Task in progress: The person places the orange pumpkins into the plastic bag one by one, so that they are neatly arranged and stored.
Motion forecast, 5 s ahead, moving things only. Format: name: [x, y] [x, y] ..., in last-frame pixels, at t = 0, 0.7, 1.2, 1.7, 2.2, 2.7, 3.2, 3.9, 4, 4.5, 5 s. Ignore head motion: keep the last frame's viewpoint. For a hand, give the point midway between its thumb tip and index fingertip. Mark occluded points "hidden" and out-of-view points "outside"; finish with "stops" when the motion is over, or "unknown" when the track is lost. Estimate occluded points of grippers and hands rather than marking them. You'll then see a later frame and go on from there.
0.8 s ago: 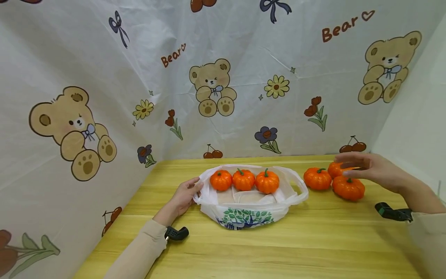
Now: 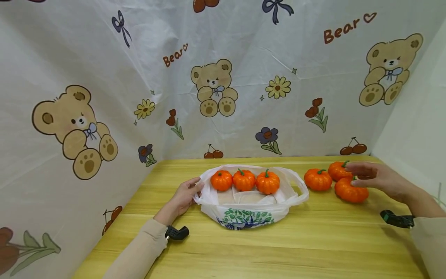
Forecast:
small orange pumpkin: [351, 191] [351, 191] [349, 191] [349, 185] [344, 180] [327, 174] [308, 175] [281, 175] [278, 176] [261, 176] [246, 181]
right hand: [354, 176] [356, 187] [354, 189] [354, 184] [349, 178] [329, 173] [311, 175] [284, 177] [281, 177] [265, 176] [249, 182]

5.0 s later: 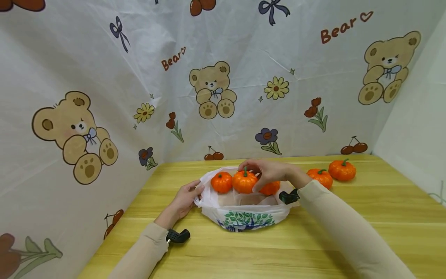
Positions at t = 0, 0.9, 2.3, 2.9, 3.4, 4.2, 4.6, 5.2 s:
small orange pumpkin: [245, 182] [228, 196] [224, 200] stops
right hand: [249, 183] [231, 198] [226, 200] [235, 194] [247, 193] [288, 184] [306, 175] [321, 169]

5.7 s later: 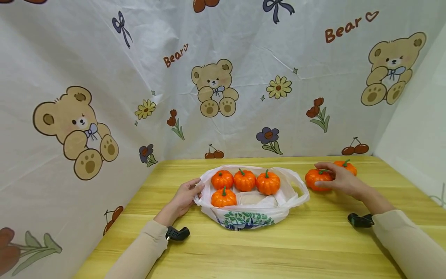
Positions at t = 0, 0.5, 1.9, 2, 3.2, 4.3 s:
small orange pumpkin: [318, 180] [318, 180] [311, 167] [309, 167] [275, 178] [259, 190]
right hand: [319, 176] [320, 177] [314, 164] [311, 164] [276, 177] [261, 190]

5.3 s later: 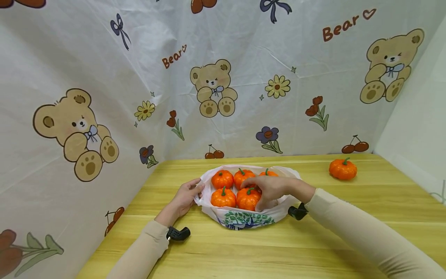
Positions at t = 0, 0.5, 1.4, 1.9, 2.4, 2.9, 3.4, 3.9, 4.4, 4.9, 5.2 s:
right hand: [251, 201] [253, 198] [271, 184] [287, 177] [309, 169] [323, 162] [341, 155] [349, 157] [345, 162] stops

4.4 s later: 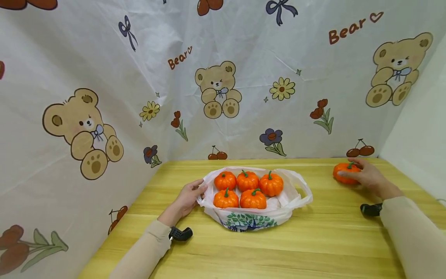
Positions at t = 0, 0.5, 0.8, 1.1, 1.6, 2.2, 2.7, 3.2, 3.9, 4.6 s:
small orange pumpkin: [346, 173] [347, 172] [344, 171] [339, 166] [328, 162] [306, 169] [286, 180] [277, 188] [278, 195] [278, 198]
right hand: [349, 166] [349, 167] [346, 165] [340, 162] [325, 159] [302, 167] [285, 181] [277, 190] [278, 195] [280, 200]

